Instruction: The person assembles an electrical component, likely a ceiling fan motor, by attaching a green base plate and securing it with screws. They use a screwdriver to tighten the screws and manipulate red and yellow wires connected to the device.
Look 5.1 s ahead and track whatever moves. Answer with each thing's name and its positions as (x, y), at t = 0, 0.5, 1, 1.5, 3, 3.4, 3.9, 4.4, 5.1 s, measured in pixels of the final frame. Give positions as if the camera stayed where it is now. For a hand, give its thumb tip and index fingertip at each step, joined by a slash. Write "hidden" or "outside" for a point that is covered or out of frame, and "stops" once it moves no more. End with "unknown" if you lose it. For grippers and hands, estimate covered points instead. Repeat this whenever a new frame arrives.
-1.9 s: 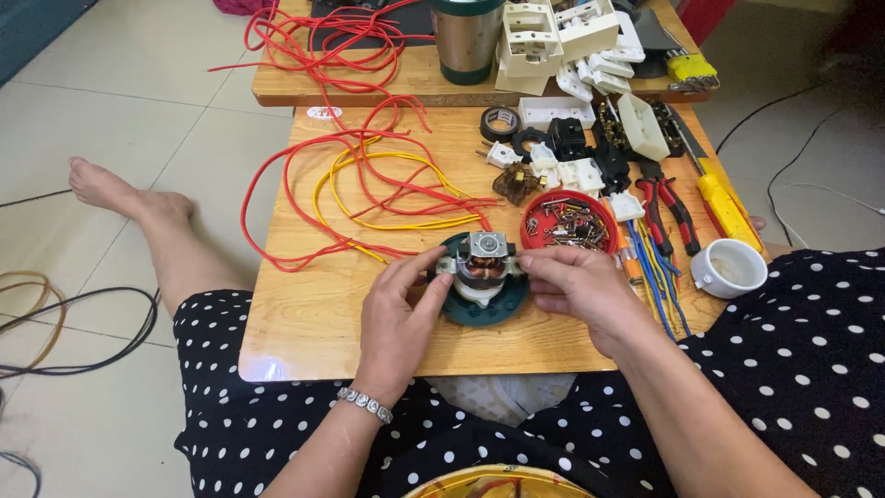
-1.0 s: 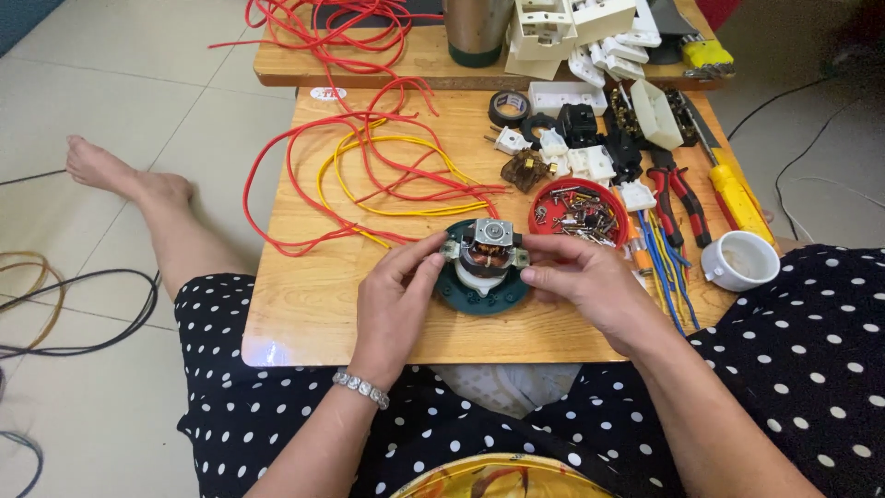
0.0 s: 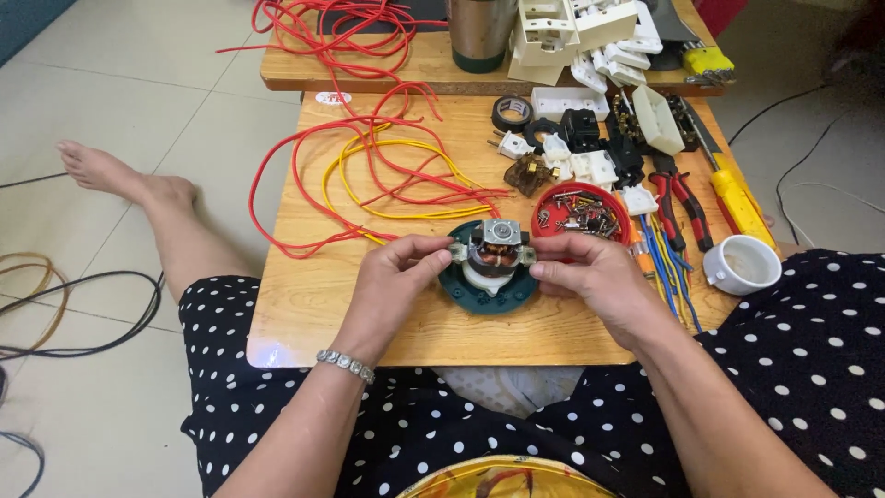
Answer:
electric motor on round green base plate: (492, 263) (494, 256) (504, 253) stops
left hand: (450, 260)/(451, 242) (489, 277)/(468, 217) (518, 276)/(485, 223) (520, 273)/(487, 224) (515, 271)/(485, 223) (515, 272)/(485, 223) (517, 272)/(487, 224) (518, 272)/(487, 224) (486, 240)/(474, 210)
right hand: (529, 276)/(531, 244) (638, 233)/(631, 228) (586, 212)/(582, 201) (557, 215)/(550, 208) (552, 244)/(542, 231) (551, 245)/(542, 234) (570, 214)/(565, 206) (551, 211)/(552, 207) (561, 199)/(561, 196)

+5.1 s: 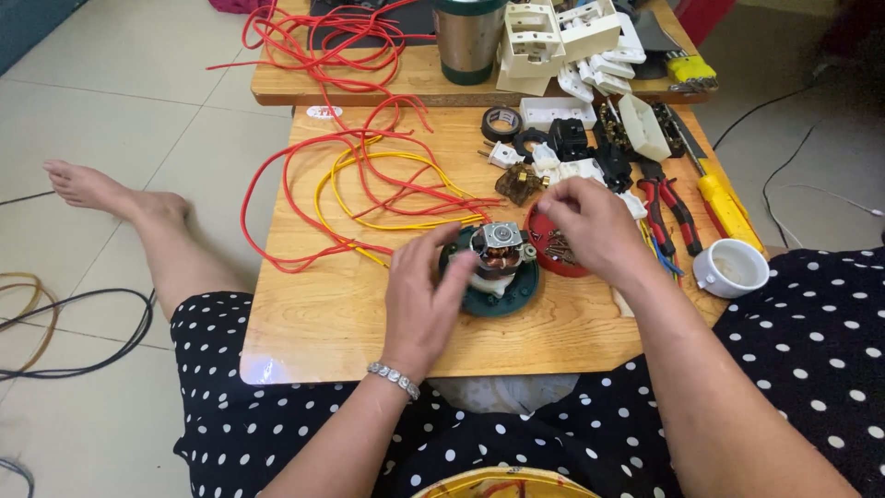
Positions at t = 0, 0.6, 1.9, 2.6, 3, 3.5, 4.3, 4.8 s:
small metal washer: (539, 205) (498, 208) (457, 258) stops
left hand: (472, 257)/(460, 227) (492, 215)/(493, 208) (444, 261)/(447, 258) (464, 273)/(458, 242) (467, 286)/(462, 251) (469, 283)/(460, 247) (467, 281)/(460, 259) (466, 281)/(459, 258)
right hand: (545, 213)/(546, 210) (509, 210)/(503, 210) (534, 224)/(530, 221) (587, 210)/(588, 204) (614, 233)/(600, 229) (584, 240)/(565, 232) (613, 234)/(589, 229) (580, 245)/(561, 238)

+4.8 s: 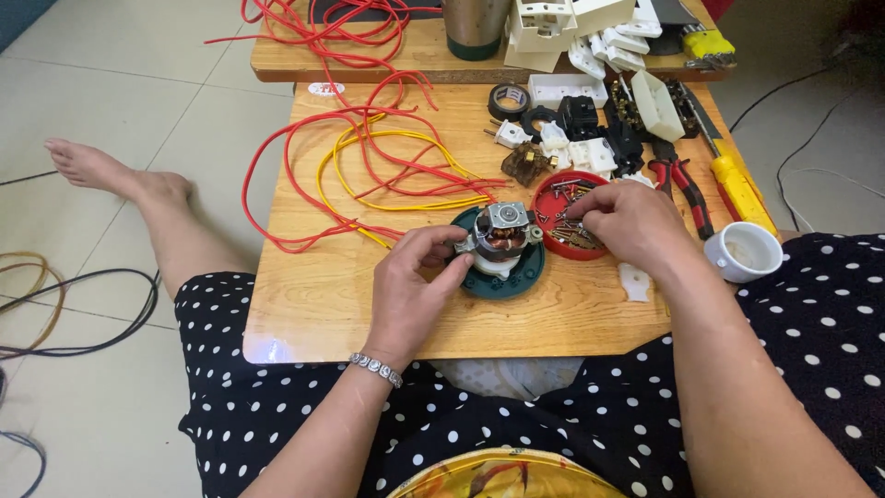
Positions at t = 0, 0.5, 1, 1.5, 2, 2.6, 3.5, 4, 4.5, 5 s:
small metal screw: hidden hidden hidden hidden hidden hidden hidden hidden (552, 185) (514, 177)
left hand: (472, 260)/(465, 236) (471, 262)/(462, 233) (473, 263)/(462, 230) (473, 263)/(462, 228) (473, 261)/(460, 228) (472, 260)/(461, 229) (473, 262)/(462, 231) (475, 261)/(464, 231) (478, 261)/(462, 226) (493, 178)/(496, 160)
right hand: (590, 226)/(570, 219) (592, 222)/(573, 216) (581, 227)/(569, 218) (565, 224)/(563, 218) (572, 219)/(565, 215) (555, 227)/(554, 221) (566, 197)/(550, 201) (545, 209)/(544, 207) (556, 188)/(551, 187) (524, 179)/(514, 182)

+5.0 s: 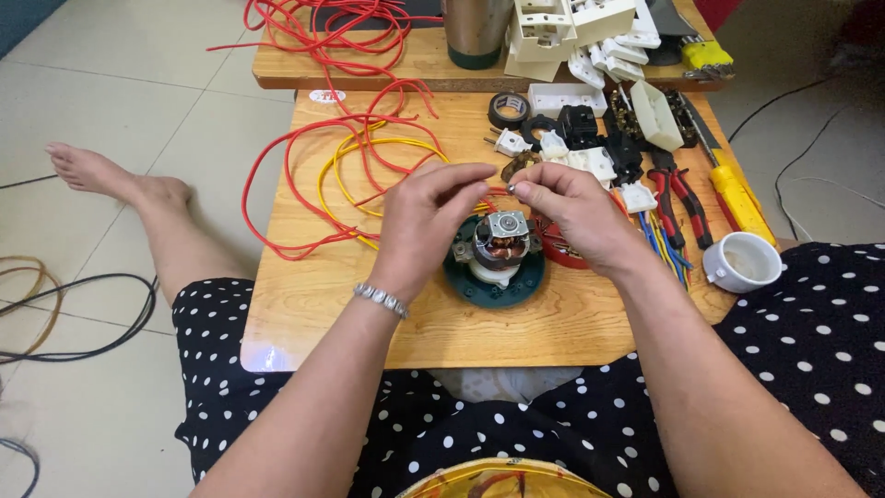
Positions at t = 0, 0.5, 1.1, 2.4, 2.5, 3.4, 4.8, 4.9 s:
small metal screw: (510, 188) (505, 188) (538, 231) (532, 239) stops
left hand: (490, 190)/(493, 172) (500, 191)/(502, 181) (425, 239)/(431, 230) (435, 243)/(441, 236) stops
right hand: (521, 190)/(510, 193) (517, 196)/(507, 189) (553, 243)/(546, 230) (544, 248)/(541, 237) (544, 248)/(540, 238) (551, 228)/(539, 219) (546, 254)/(543, 244) (558, 239)/(554, 227)

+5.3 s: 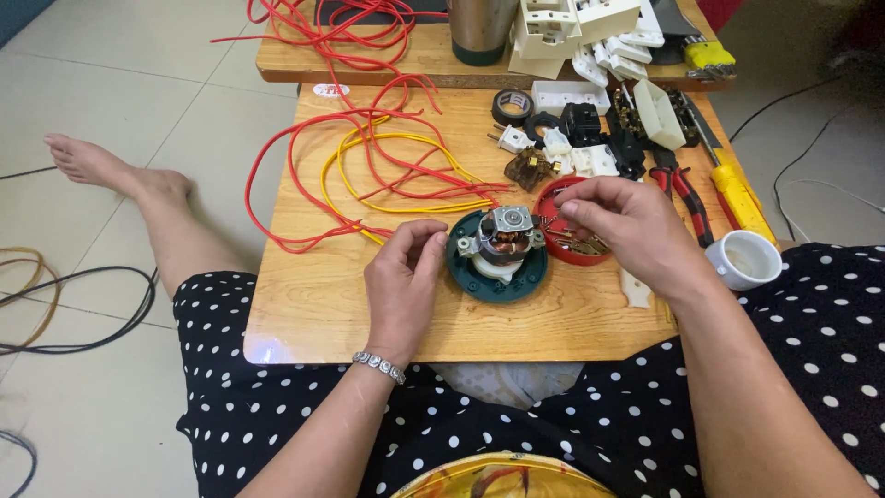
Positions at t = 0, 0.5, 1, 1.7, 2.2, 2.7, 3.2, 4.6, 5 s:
right hand: (568, 213)/(558, 203) (550, 222)/(543, 225) (545, 230)/(540, 233) (545, 238)/(543, 233) (546, 246)/(546, 236) (549, 249)/(546, 239) (550, 249)/(544, 226) (545, 246)/(545, 239) (557, 250)/(549, 228)

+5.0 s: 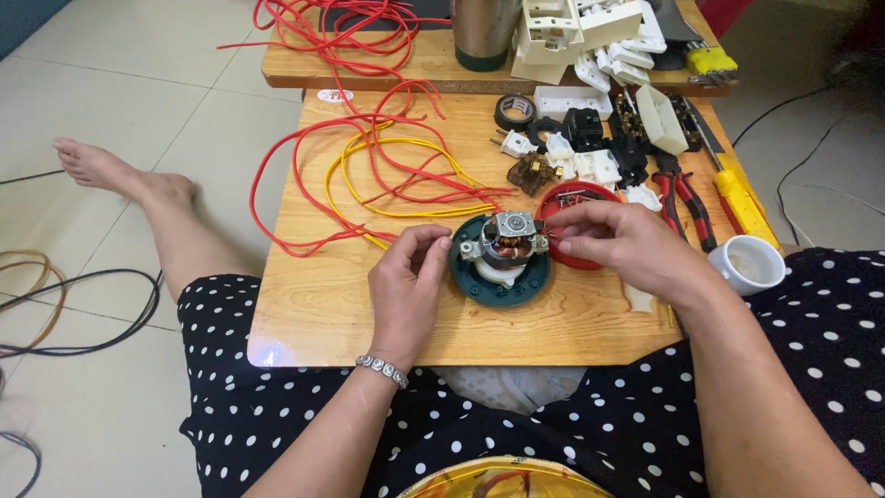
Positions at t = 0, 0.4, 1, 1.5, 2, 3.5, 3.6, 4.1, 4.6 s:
electric motor on round green base plate: (502, 256) (502, 256) (502, 256) (502, 256) (502, 256) (506, 239) (503, 234) stops
left hand: (446, 241)/(452, 233) (445, 241)/(451, 234) (446, 240)/(452, 233) (448, 243)/(450, 230) (448, 238)/(452, 229) (455, 225)/(463, 214) (449, 239)/(455, 230) (456, 263)/(464, 252) (494, 282)/(502, 271)
right hand: (559, 254)/(550, 231) (553, 257)/(542, 239) (551, 252)/(546, 242) (547, 253)/(546, 240) (549, 250)/(550, 225) (561, 276)/(552, 275) (559, 267)/(552, 253) (553, 276)/(544, 272) (552, 281)/(539, 267)

